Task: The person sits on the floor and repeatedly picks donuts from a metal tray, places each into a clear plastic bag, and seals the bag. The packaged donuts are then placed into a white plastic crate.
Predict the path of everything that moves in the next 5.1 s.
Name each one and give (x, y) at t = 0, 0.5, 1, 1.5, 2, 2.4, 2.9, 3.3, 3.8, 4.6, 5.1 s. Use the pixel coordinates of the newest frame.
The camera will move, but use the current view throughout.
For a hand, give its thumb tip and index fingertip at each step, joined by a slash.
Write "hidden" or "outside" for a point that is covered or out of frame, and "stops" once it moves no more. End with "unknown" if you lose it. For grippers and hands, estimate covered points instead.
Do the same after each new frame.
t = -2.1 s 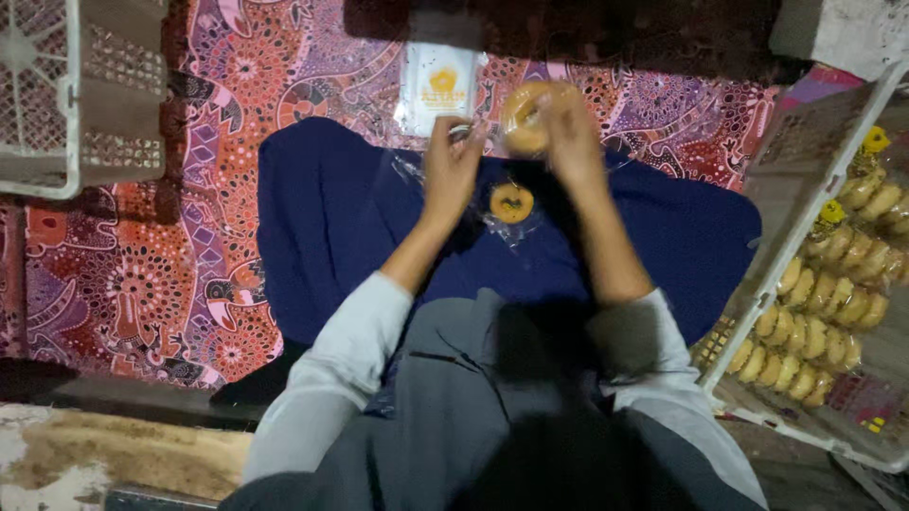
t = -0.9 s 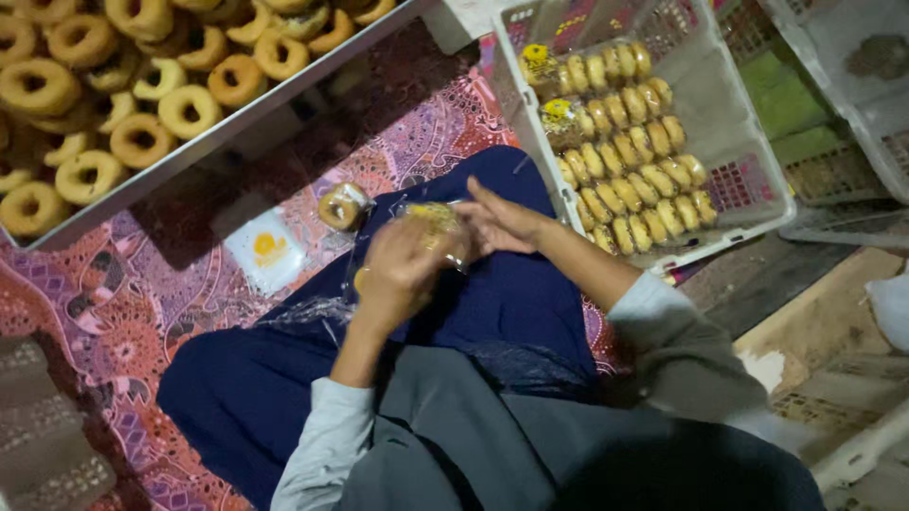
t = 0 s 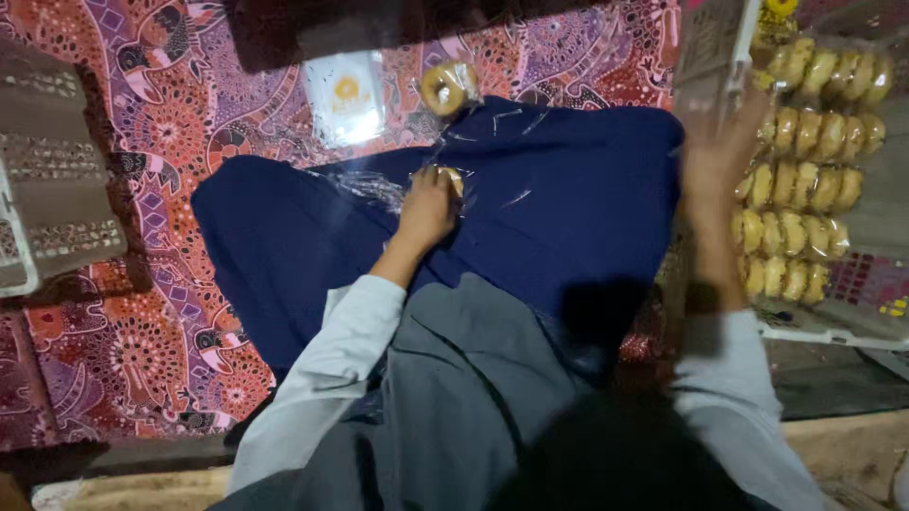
bagged donut: (447, 185) (437, 171) (384, 179) (426, 219) (474, 236) (550, 272) (575, 274) (742, 276) hidden hidden hidden
bagged donut: (446, 89) (459, 103) (489, 116) (443, 194) (496, 212) (578, 235) (576, 251) (741, 266) hidden hidden hidden
left hand: (450, 200)/(444, 173) (444, 182)/(437, 162) (338, 166)/(374, 149) (381, 178)/(425, 174) (439, 196)/(480, 199) (526, 219)/(548, 233) (554, 239)/(584, 264) (638, 329)/(616, 335) (260, 146)/(218, 119) (326, 98)/(291, 71) (312, 107)/(314, 106)
right hand: (684, 122)/(728, 90) (441, 116)/(468, 74) (469, 126)/(474, 96) (465, 219)/(414, 216) (485, 282)/(463, 220) (571, 299)/(566, 228) (563, 304)/(588, 242) (715, 295)/(776, 252) (743, 222)/(798, 202) (340, 82)/(339, 74) (357, 81)/(354, 69)

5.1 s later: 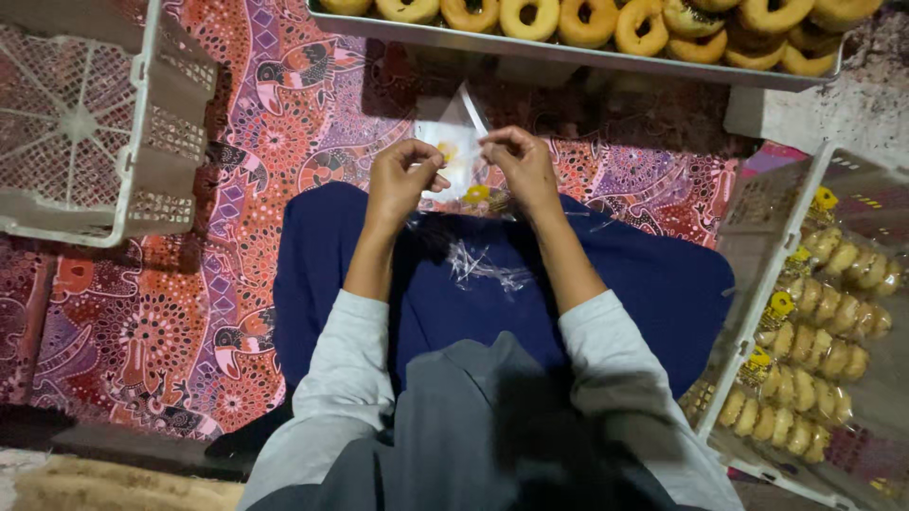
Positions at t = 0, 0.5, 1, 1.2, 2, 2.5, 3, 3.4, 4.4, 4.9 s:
sprinkled donut: hidden hidden (701, 5) (701, 5) (701, 5) outside outside (579, 150) (371, 348) (373, 355)
clear plastic bag with yellow logo: (469, 159) (454, 167) (474, 170) (482, 174) (522, 143) (458, 147) (458, 127) (446, 130) (373, 329) (376, 344)
left hand: (438, 159)/(439, 158) (440, 156)/(438, 149) (464, 170)/(459, 169) (452, 155)/(450, 151) (503, 112)/(497, 80) (434, 110)/(430, 98) (421, 100)/(450, 105) (394, 112)/(435, 105) (343, 311)/(362, 303) (355, 309)/(357, 298)
right hand: (485, 149)/(484, 138) (482, 157)/(479, 148) (496, 171)/(493, 159) (527, 157)/(532, 132) (530, 168)/(521, 145) outside outside (581, 171)/(603, 113) (389, 321)/(388, 317) (359, 312)/(331, 291)

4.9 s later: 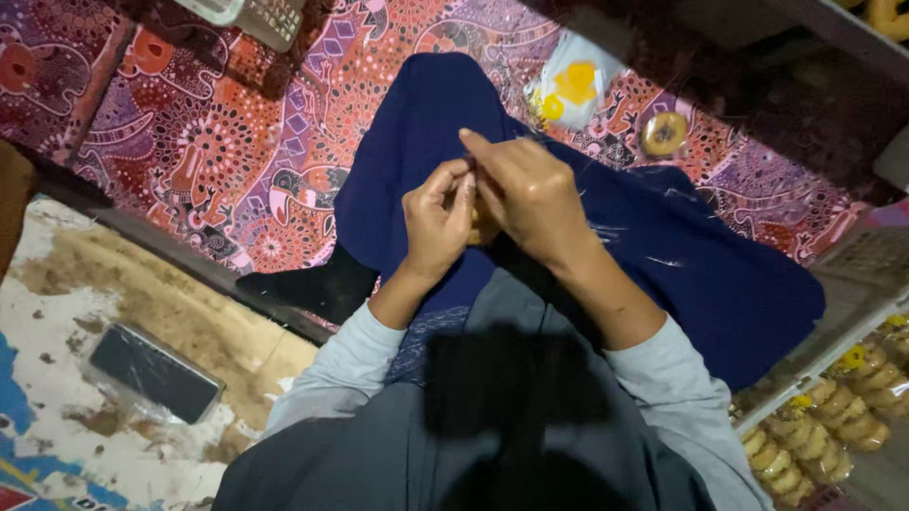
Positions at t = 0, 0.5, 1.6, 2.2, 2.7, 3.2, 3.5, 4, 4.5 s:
bagged donut: (663, 133) (663, 133) (663, 133) (689, 155) (721, 183) (784, 467) (776, 466) (763, 454) (861, 463)
sprinkled donut: (481, 220) (486, 203) (582, 154) (648, 147) (685, 176) (756, 448) (771, 459) (745, 444) (728, 434)
clear plastic bag with yellow logo: (481, 213) (485, 187) (573, 156) (641, 150) (676, 175) (748, 445) (768, 459) (743, 444) (727, 433)
clear plastic bag with yellow logo: (552, 105) (552, 105) (552, 105) (552, 105) (552, 105) (552, 105) (552, 105) (565, 109) (731, 164)
left hand: (470, 174)/(474, 164) (444, 171)/(448, 148) (557, 156)/(549, 157) (621, 145)/(621, 140) (735, 195)/(739, 157) (745, 457)/(821, 478) (665, 142)/(669, 101) (583, 88)/(580, 82) (729, 149)/(730, 146)
right hand: (484, 172)/(472, 136) (489, 197)/(483, 164) (602, 138)/(604, 115) (692, 132)/(686, 120) (744, 180)/(737, 152) (781, 464)/(770, 429) (795, 468)/(801, 468) (791, 449)/(789, 442) (811, 291)/(887, 273)

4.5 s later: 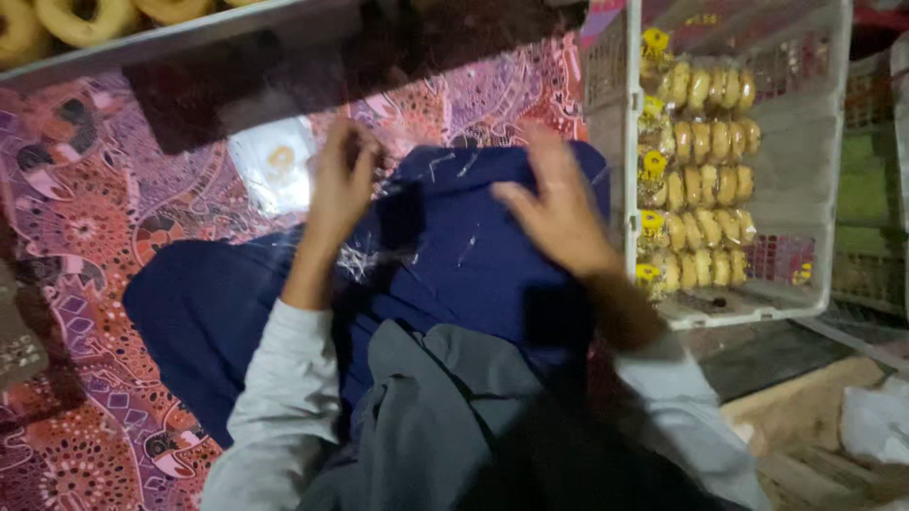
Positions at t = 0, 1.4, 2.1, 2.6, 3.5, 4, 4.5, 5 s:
sprinkled donut: hidden outside (171, 120) (159, 276) (127, 315) (183, 325) (199, 279) (344, 169)
clear plastic bag with yellow logo: (372, 159) (208, 110) (159, 111) (177, 258) (129, 305) (187, 315) (206, 279) (346, 170)
left hand: (368, 145)/(366, 143) (157, 102)/(198, 89) (158, 114)/(196, 69) (161, 267)/(155, 257) (114, 321)/(113, 306) (152, 317)/(166, 305) (190, 309)/(194, 316) (275, 149)/(272, 141)
right hand: (513, 188)/(542, 129) outside (210, 149)/(187, 85) (188, 251)/(188, 237) (232, 296)/(202, 260) (181, 287)/(172, 284) (248, 269)/(256, 261) (344, 141)/(347, 126)

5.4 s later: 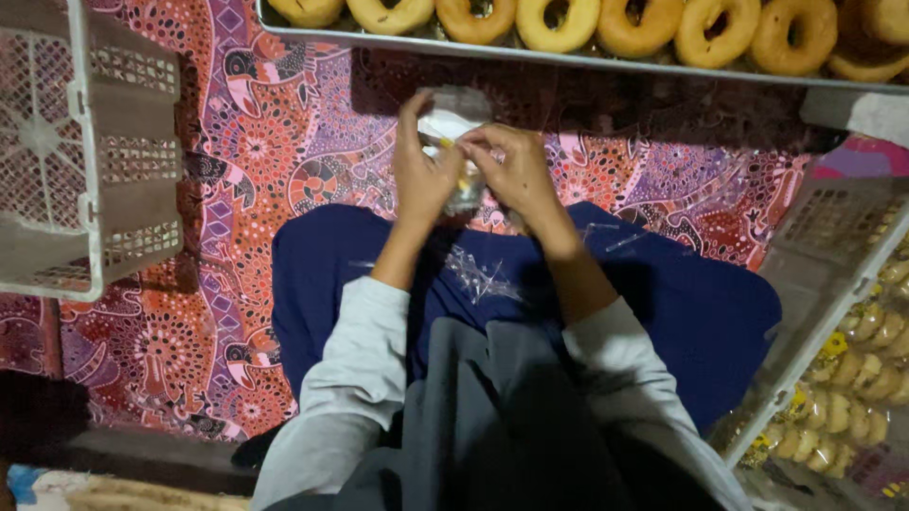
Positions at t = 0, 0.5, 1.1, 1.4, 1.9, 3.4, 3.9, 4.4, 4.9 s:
sprinkled donut: (717, 31) (717, 31) outside (557, 209) (481, 179) (365, 386) (350, 357) (357, 369) (384, 306)
clear plastic bag with yellow logo: (454, 153) (485, 134) (448, 136) (437, 122) (476, 146) (376, 352) (356, 331) (358, 350) (382, 300)
left hand: (455, 142)/(426, 97) (525, 213)/(521, 198) (373, 109)/(416, 105) (368, 115)/(406, 92) (514, 249)/(448, 207) (352, 330)/(352, 316) (342, 359)/(323, 333) (322, 313)/(332, 308) (362, 323)/(365, 329)
right hand: (471, 140)/(468, 130) (512, 194)/(515, 161) (681, 21)/outside (559, 247)/(590, 159) (488, 208)/(514, 149) (370, 348)/(345, 328) (398, 328)/(390, 294) (376, 309)/(365, 301) (417, 282)/(430, 281)

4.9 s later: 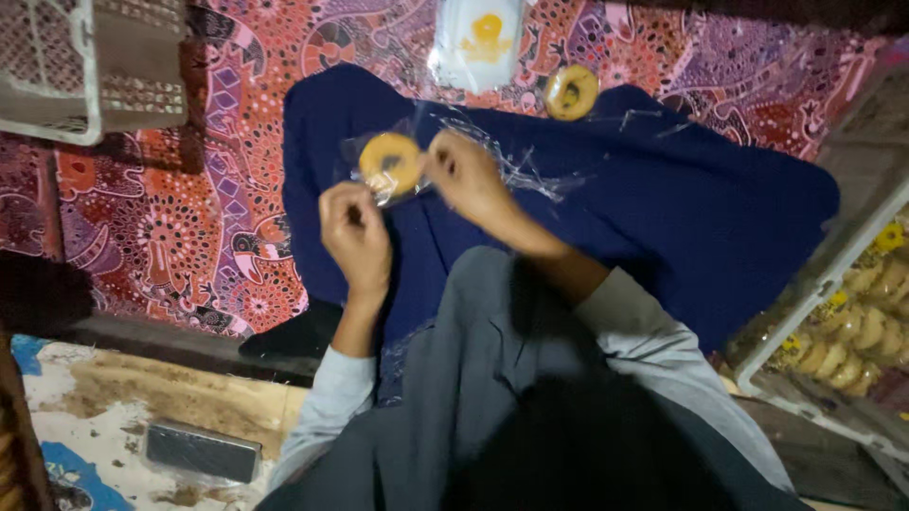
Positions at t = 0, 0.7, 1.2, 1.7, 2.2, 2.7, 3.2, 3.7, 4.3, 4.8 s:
sprinkled donut: (571, 92) (554, 47) hidden hidden hidden hidden hidden hidden hidden hidden
clear plastic bag with yellow logo: (571, 92) (554, 47) hidden hidden hidden hidden hidden hidden hidden hidden
sprinkled donut: (391, 163) (552, 72) hidden hidden hidden outside outside outside outside hidden
clear plastic bag with yellow logo: (388, 165) (551, 72) hidden hidden hidden outside outside outside outside hidden
sprinkled donut: hidden hidden hidden hidden hidden hidden outside outside (483, 2) (372, 217)
clear plastic bag with yellow logo: hidden hidden outside (453, 17) outside outside outside outside outside (373, 200)
left hand: (368, 189)/(371, 196) (564, 86)/(542, 52) outside outside outside outside outside outside (527, 127)/(505, 44) (338, 182)/(348, 181)
right hand: (423, 157)/(437, 158) (644, 40)/(636, 43) outside outside outside (545, 7)/outside outside outside (513, 53)/outside (375, 207)/(391, 204)

